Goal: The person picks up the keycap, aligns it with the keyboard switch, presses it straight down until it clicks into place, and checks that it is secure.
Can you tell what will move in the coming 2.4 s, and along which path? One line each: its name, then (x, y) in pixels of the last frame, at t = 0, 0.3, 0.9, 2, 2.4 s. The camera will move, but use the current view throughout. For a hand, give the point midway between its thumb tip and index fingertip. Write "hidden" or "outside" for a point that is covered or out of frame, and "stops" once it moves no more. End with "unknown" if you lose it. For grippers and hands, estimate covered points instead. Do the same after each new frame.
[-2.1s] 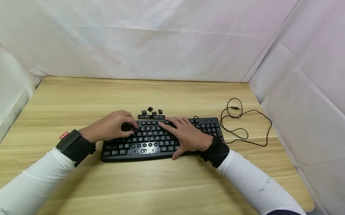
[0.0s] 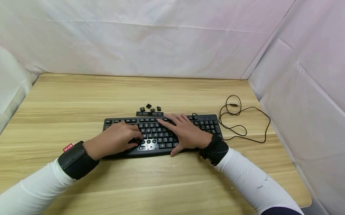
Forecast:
left hand: (139, 144) (137, 145) (138, 146) (143, 121) (144, 111)

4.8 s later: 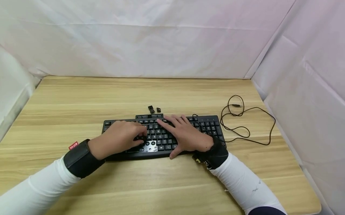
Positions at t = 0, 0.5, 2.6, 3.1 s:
left hand: (144, 141) (148, 146) (151, 119) (160, 109)

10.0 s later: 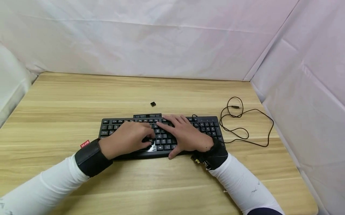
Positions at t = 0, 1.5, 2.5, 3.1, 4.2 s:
left hand: (152, 142) (152, 145) (153, 149) (152, 151) (152, 104)

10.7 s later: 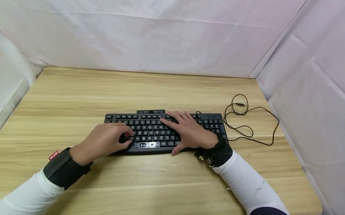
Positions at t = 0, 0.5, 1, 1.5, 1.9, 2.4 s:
left hand: (130, 141) (131, 142) (130, 141) (132, 141) (132, 143) (143, 115)

